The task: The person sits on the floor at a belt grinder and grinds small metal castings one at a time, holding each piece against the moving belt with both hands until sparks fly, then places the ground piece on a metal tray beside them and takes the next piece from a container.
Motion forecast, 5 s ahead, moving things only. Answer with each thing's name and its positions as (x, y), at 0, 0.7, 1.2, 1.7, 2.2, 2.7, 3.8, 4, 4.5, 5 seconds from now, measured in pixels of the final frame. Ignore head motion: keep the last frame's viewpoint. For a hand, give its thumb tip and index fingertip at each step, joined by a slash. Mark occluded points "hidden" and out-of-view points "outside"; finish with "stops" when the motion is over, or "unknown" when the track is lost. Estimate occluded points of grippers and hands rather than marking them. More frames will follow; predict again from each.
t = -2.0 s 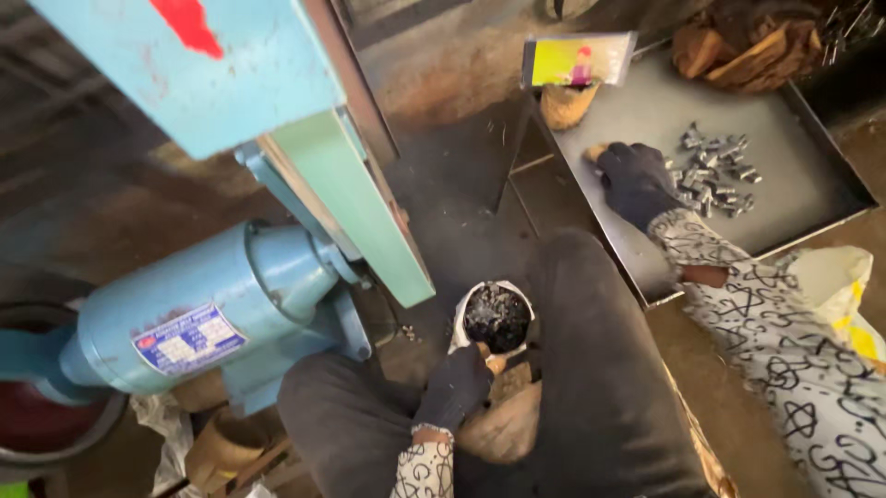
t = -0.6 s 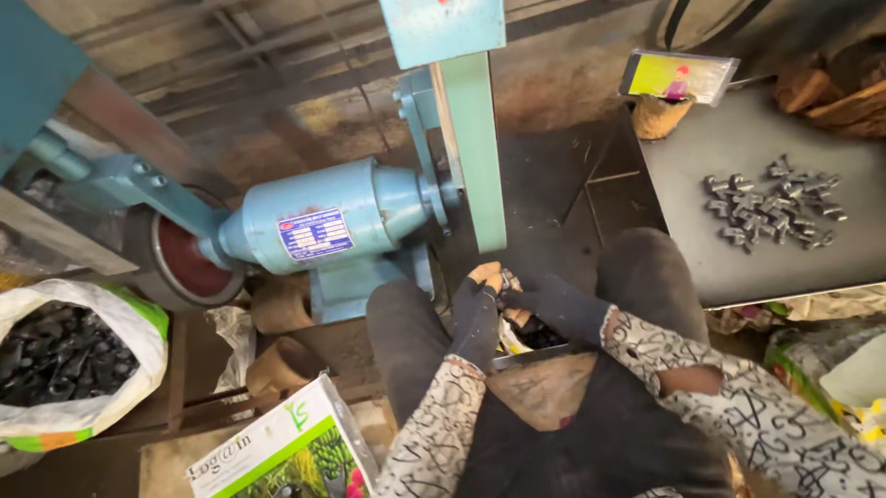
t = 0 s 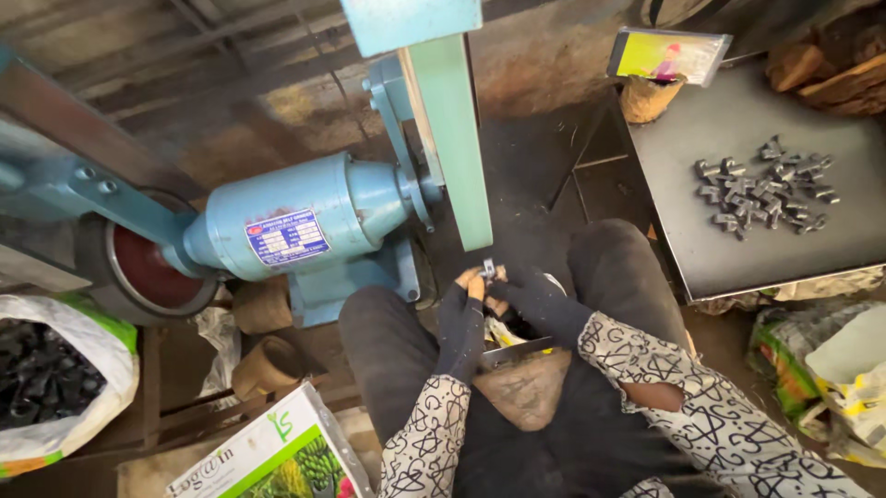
small metal casting: (489, 270) (488, 263) (495, 255) (491, 272) (506, 258) (505, 279) hidden hidden (719, 170) (719, 170)
small metal casting: hidden hidden hidden hidden hidden hidden (521, 264) (511, 272) (484, 290) (483, 283)
left hand: (478, 278)/(488, 270) (480, 274)/(482, 267) (485, 269)/(483, 268) (482, 278)/(491, 270) (488, 265)/(489, 263) (491, 275)/(492, 270) (521, 295)/(519, 293) (547, 334)/(534, 333) (475, 269)/(489, 264) (470, 269)/(473, 262)
right hand: (491, 287)/(487, 291) (492, 280)/(488, 279) (498, 266)/(493, 261) (501, 282)/(491, 287) (510, 266)/(505, 265) (517, 282)/(509, 263) (595, 206)/(590, 195) (700, 170)/(711, 149) (525, 268)/(525, 258) (481, 295)/(483, 307)

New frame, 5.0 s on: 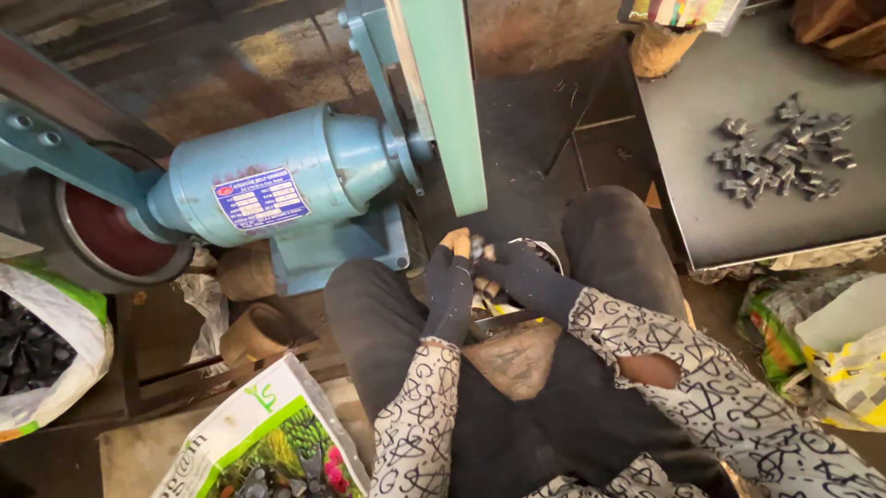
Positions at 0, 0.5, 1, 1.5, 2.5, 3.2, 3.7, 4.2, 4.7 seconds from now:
small metal casting: (476, 249) (485, 230) (496, 221) (488, 227) (505, 223) (487, 222) (518, 217) (624, 176) (727, 137)
left hand: (463, 234)/(466, 227) (471, 231)/(475, 227) (482, 234)/(486, 238) (489, 237)/(492, 224) (490, 230)/(494, 225) (478, 227)/(482, 227) (495, 242)/(500, 241) (533, 276)/(524, 272) (473, 245)/(481, 237)
right hand: (474, 261)/(476, 274) (483, 243)/(485, 248) (497, 234)/(491, 237) (499, 246)/(493, 234) (515, 232)/(508, 223) (494, 224)/(491, 229) (535, 214)/(531, 207) (702, 110)/(691, 101) (496, 261)/(497, 256)

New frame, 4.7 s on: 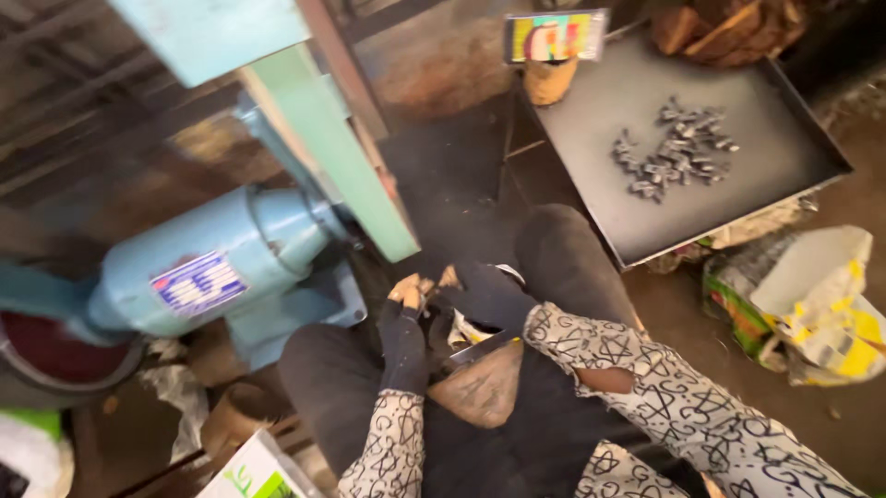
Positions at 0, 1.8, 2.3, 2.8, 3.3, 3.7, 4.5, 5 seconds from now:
small metal casting: (425, 288) hidden (429, 294) (425, 265) (428, 267) (433, 256) (425, 270) (446, 255)
left hand: (417, 285)/(425, 276) (438, 283)/(449, 280) (418, 289)/(422, 276) (414, 277)/(419, 271) (417, 279)/(422, 269) (426, 276)/(434, 285) (419, 276)/(426, 265) (429, 264)/(431, 261)
right hand: (441, 296)/(443, 290) outside (433, 308)/(439, 316) (429, 280)/(432, 284) (429, 287)/(425, 285) (440, 271)/(436, 272) (436, 272)/(435, 287) (448, 257)/(445, 260)

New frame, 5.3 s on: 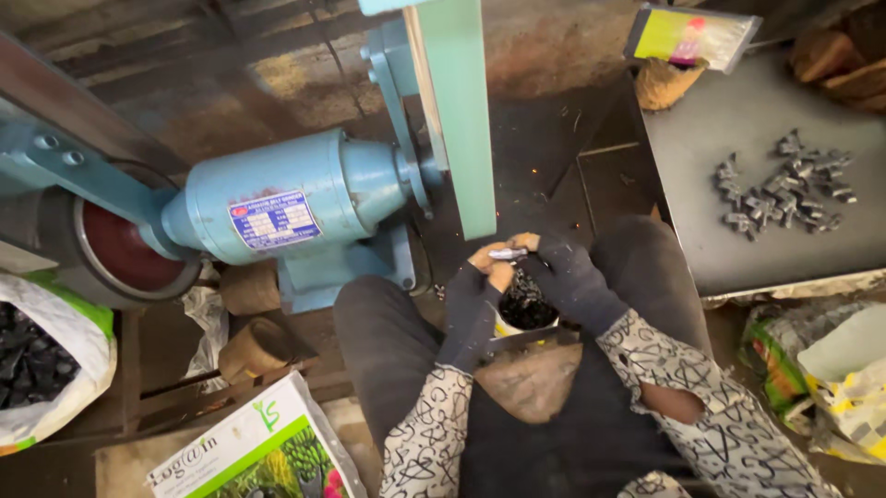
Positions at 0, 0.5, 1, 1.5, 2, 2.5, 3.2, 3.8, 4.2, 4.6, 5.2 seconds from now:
small metal casting: (508, 255) (498, 244) (504, 233) (613, 210) (732, 185) stops
small metal casting: hidden hidden hidden hidden hidden (486, 259) (492, 252) (502, 247) (492, 251) (510, 245) (506, 259)
left hand: (498, 263)/(501, 250) (482, 256)/(481, 248) (487, 250)/(490, 252) (544, 317)/(532, 314) (488, 272)/(500, 272) (467, 261)/(475, 252) (481, 261)/(487, 254) (494, 260)/(496, 253) (482, 256)/(490, 248) (495, 255)/(498, 254) (488, 268)/(484, 255)
right hand: (524, 260)/(518, 242) (501, 252)/(496, 258) (510, 235)/(506, 236) (716, 175)/(736, 161) (516, 280)/(521, 257) (483, 276)/(479, 283) (496, 270)/(500, 273) (506, 261)/(504, 253) (501, 258)/(495, 266) (517, 254)/(515, 256) (508, 270)/(508, 266)

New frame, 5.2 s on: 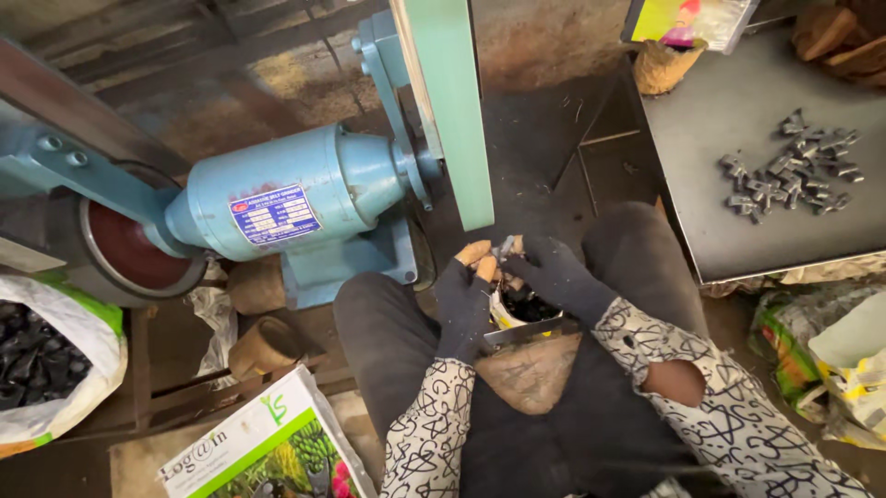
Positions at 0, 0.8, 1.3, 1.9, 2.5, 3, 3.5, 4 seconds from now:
small metal casting: (505, 249) (503, 231) (608, 218) (746, 202) stops
small metal casting: hidden hidden hidden (490, 273) (489, 243) (502, 236) (501, 235) (490, 239)
left hand: (487, 259)/(484, 246) (493, 243)/(502, 244) (545, 292)/(534, 288) (472, 263)/(489, 258) (478, 246)/(485, 252) (486, 253)/(493, 258) (491, 250)/(500, 239) (477, 245)/(489, 245)
right hand: (507, 260)/(508, 257) (508, 231)/(503, 236) (710, 140)/(721, 123) (481, 287)/(477, 296) (490, 260)/(492, 264) (502, 249)/(497, 253) (508, 251)/(502, 239) (501, 246)/(500, 244)

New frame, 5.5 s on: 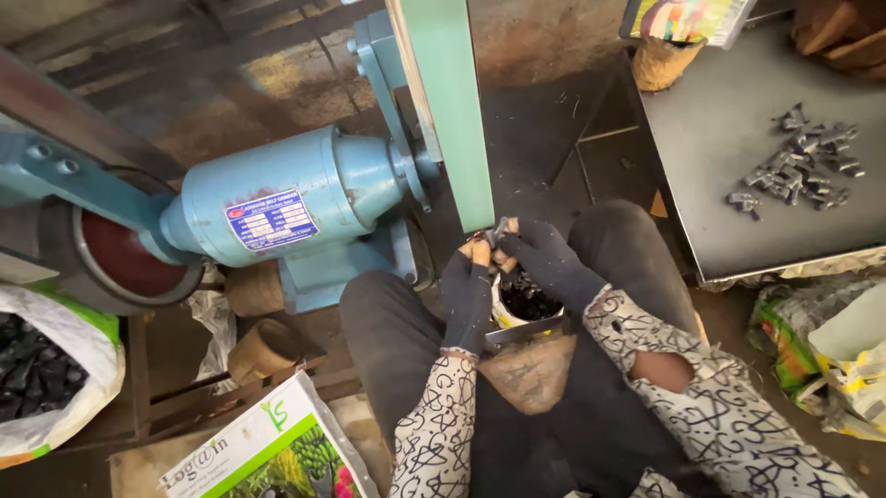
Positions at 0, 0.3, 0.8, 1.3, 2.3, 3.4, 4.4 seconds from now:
small metal casting: hidden hidden (525, 266) hidden hidden (501, 241) (492, 239)
pile of small metal castings: (807, 162) (807, 162) (807, 162) (765, 137) (776, 157) stops
left hand: (484, 246)/(490, 239) (492, 250)/(494, 244) (530, 292)/(520, 287) (533, 312)/(516, 304) (480, 265)/(491, 255) (487, 253)/(489, 248) (480, 247)/(485, 240)
right hand: (501, 239)/(494, 246) (512, 236)/(506, 241) (653, 219)/(683, 214) (836, 122)/(878, 95) (482, 291)/(480, 306) (504, 255)/(503, 257) (504, 246)/(500, 248)

